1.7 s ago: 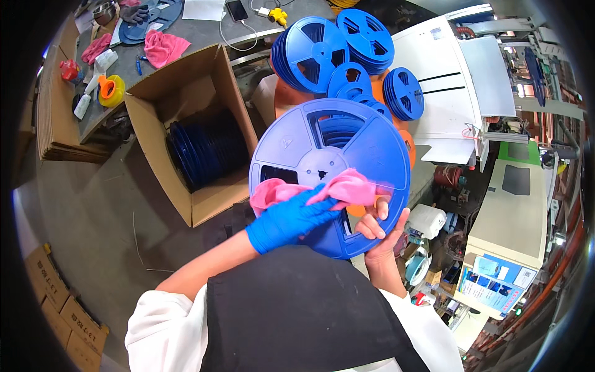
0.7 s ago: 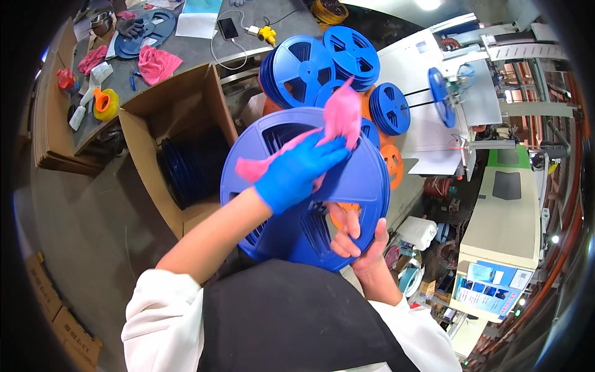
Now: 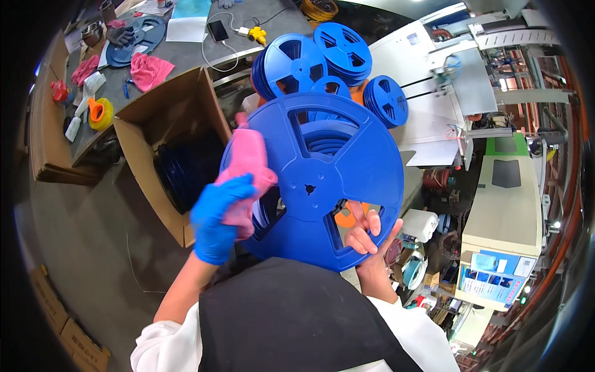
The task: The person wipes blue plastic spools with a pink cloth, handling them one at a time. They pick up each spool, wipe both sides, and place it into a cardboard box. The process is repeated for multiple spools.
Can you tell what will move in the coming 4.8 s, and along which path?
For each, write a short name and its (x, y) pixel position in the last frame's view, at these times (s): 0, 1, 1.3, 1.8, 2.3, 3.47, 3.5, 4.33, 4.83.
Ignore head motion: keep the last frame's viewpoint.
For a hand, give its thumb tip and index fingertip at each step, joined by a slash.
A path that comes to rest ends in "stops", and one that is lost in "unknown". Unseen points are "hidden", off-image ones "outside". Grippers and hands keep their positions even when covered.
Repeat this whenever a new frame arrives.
pink cloth: (245, 177) (199, 194) (220, 236) (205, 257) (204, 262) (230, 212) (229, 211) (296, 177) (348, 181)
blue plastic spool: (311, 186) (305, 167) (297, 163) (227, 160) (228, 164) (261, 173) stops
blue plastic spool: hidden hidden hidden (324, 174) (317, 177) (369, 188) (368, 187) (328, 185) (323, 178)
left hand: (242, 207)/(249, 188) (221, 217)/(239, 199) (223, 225)/(236, 205) (181, 228)/(194, 223) (183, 233)/(194, 229) (223, 193)/(228, 194) (220, 191)/(227, 193) (307, 165)/(317, 157) (316, 193)/(329, 168)
right hand: (403, 219)/(377, 233) (406, 193)/(381, 206) (403, 178)/(370, 181) (386, 181)/(362, 183) (377, 181)/(352, 185) (429, 235)/(411, 238) (429, 233)/(410, 237) (404, 213)/(372, 227) (407, 216)/(375, 230)

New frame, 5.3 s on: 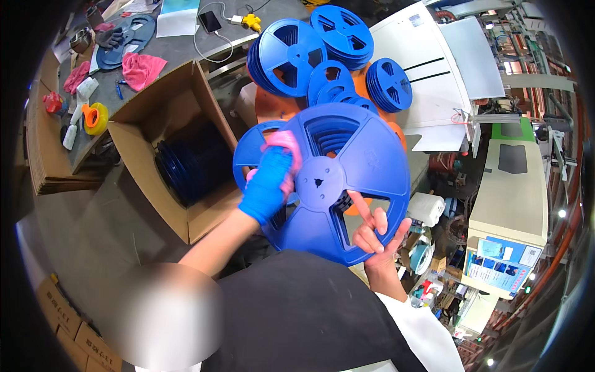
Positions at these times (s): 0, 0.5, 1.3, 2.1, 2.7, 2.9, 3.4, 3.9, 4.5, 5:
pink cloth: (284, 156) (231, 182) (245, 224) (219, 244) (240, 235) (247, 221) (244, 204) (227, 173) (317, 185) (291, 189)
blue plastic spool: (325, 182) (341, 178) (329, 165) (262, 155) (299, 158) (294, 152) (274, 158) (270, 153) stops
blue plastic spool: hidden hidden (360, 184) (348, 184) (375, 191) (371, 190) (370, 191) (345, 180) (329, 196) (325, 197)
left hand: (303, 176)/(306, 155) (232, 173)/(233, 155) (246, 208)/(255, 194) (209, 221)/(221, 215) (236, 207)/(250, 204) (247, 194)/(258, 191) (236, 186)/(243, 188) (225, 163)/(233, 151) (317, 188)/(325, 175) (294, 175)/(299, 163)
right hand: (411, 216)/(384, 231) (420, 215)/(399, 226) (423, 175)/(390, 178) (390, 181)/(365, 183) (386, 196)/(383, 186) (395, 197)/(386, 191) (417, 208)/(396, 198) (422, 210)/(403, 206) (408, 222)/(383, 231) (409, 222)/(382, 233)

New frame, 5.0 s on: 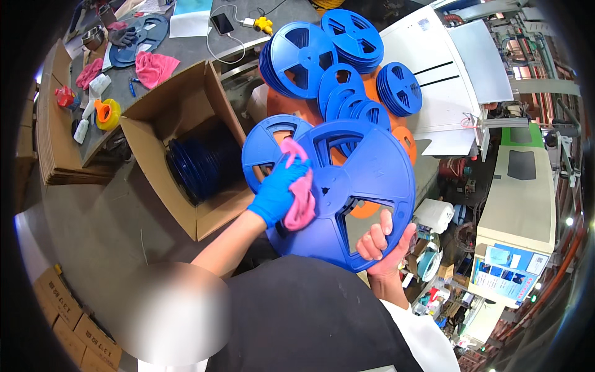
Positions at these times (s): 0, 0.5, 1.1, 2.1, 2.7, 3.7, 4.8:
pink cloth: (299, 186) (324, 179) (265, 199) (227, 245) (225, 246) (198, 214) (286, 161)
blue plastic spool: (333, 192) (334, 189) (342, 182) (268, 145) (270, 152) (173, 176) hidden
blue plastic spool: hidden hidden hidden (374, 176) (358, 186) (337, 174) (307, 177)
left hand: (303, 172)/(308, 160) (336, 167)/(342, 156) (261, 196)/(266, 177) (205, 215)/(220, 205) (213, 218)/(226, 211) (177, 203)/(181, 205) (298, 184)/(303, 154)
right hand: (417, 219)/(389, 230) (418, 215)/(389, 225) (434, 214)/(411, 221) (429, 177)/(399, 169) (407, 181)/(386, 177) (401, 190)/(377, 183) (393, 203)/(365, 213)

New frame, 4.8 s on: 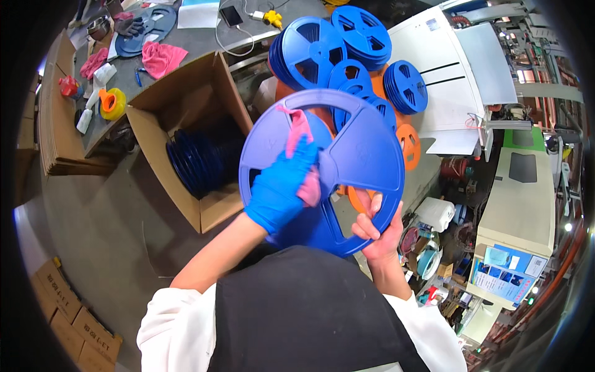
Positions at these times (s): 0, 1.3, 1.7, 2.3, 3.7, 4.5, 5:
pink cloth: (303, 153) (251, 183) (232, 183) (231, 166) (221, 219) (190, 184) (181, 181)
blue plastic spool: (322, 171) (331, 181) (343, 163) (333, 155) (209, 147) (167, 164) (159, 158)
blue plastic spool: hidden hidden hidden hidden (349, 156) (347, 168) (345, 166)
left hand: (313, 178)/(320, 148) (242, 170)/(250, 172) (233, 193)/(249, 170) (240, 198)/(268, 177) (192, 205)/(199, 200) (193, 193)/(184, 194) (176, 186)/(174, 191)
right hand: (405, 199)/(378, 208) (408, 208)/(391, 216) (423, 197)/(407, 203) (432, 179)/(403, 169) (411, 156)/(390, 158) (410, 170)/(389, 170) (410, 167)/(387, 169)

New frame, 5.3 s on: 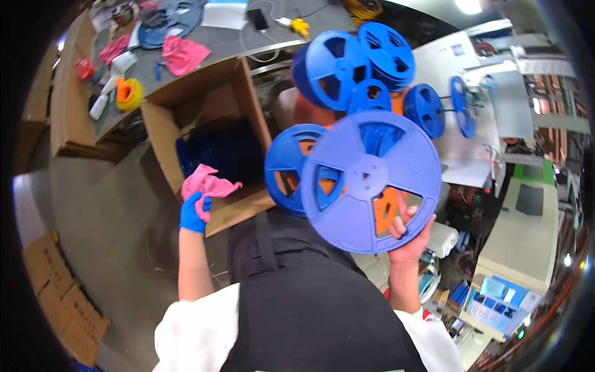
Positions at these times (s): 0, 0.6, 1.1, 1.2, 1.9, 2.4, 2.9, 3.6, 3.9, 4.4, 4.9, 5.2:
pink cloth: (208, 186) (347, 171) (295, 154) (310, 166) (264, 165) (257, 171) (265, 223) (248, 237) (229, 240) (198, 251) (200, 213) (227, 162)
blue plastic spool: (368, 179) (328, 184) (327, 191) (329, 187) (335, 198) (348, 179) (311, 164) (295, 170) (265, 174) (187, 207) (191, 174) (225, 130)
row of blue spools: (223, 153) (223, 153) (223, 153) (223, 153) (223, 153) (223, 153) (223, 153) (223, 153) (223, 153) (223, 153) (219, 141) (205, 149)
left hand: (197, 191)/(196, 182) (360, 219)/(367, 166) (299, 180)/(302, 161) (311, 191)/(315, 174) (249, 187)/(249, 169) (256, 206)/(254, 171) (263, 220)/(267, 199) (236, 228)/(251, 206) (216, 234)/(225, 214) (195, 253)/(186, 247) (198, 217)/(191, 215) (228, 158)/(227, 156)
right hand: (434, 211)/(413, 209) (406, 214)/(393, 228) (410, 219)/(383, 240) (408, 217)/(383, 237) (409, 227)/(394, 241) (418, 217)/(412, 228) (452, 207)/(422, 188) (410, 196)/(393, 192) (376, 181)/(359, 181) (247, 162)/(252, 163) (250, 154)/(262, 146) (236, 167)/(242, 163)

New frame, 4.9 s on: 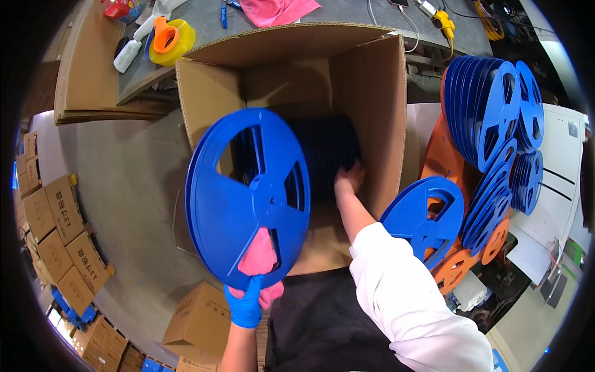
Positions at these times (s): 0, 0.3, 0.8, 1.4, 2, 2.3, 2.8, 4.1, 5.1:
pink cloth: (260, 265) (322, 201) (261, 218) (235, 228) (236, 228) (232, 228) stops
blue plastic spool: (256, 198) (329, 146) hidden hidden hidden hidden hidden hidden hidden
row of blue spools: (311, 156) (283, 155) (300, 155) (304, 158) (294, 163) (292, 161) (294, 159) (298, 163) (295, 164)
left hand: (257, 272)/(246, 263) (325, 199)/(321, 188) (265, 230)/(249, 223) (242, 224)/(241, 225) (242, 224)/(239, 219) (238, 225)/(239, 219) (239, 226)/(236, 221) (237, 228)/(235, 221) (240, 223)/(237, 217)
right hand: (338, 168)/(355, 160) (316, 182)/(323, 175) (311, 201)/(321, 182) (273, 156)/(296, 148) (264, 233)/(289, 201) (274, 180)/(279, 150) (272, 205)/(269, 176) (285, 178)/(291, 168) (251, 174)/(258, 145)

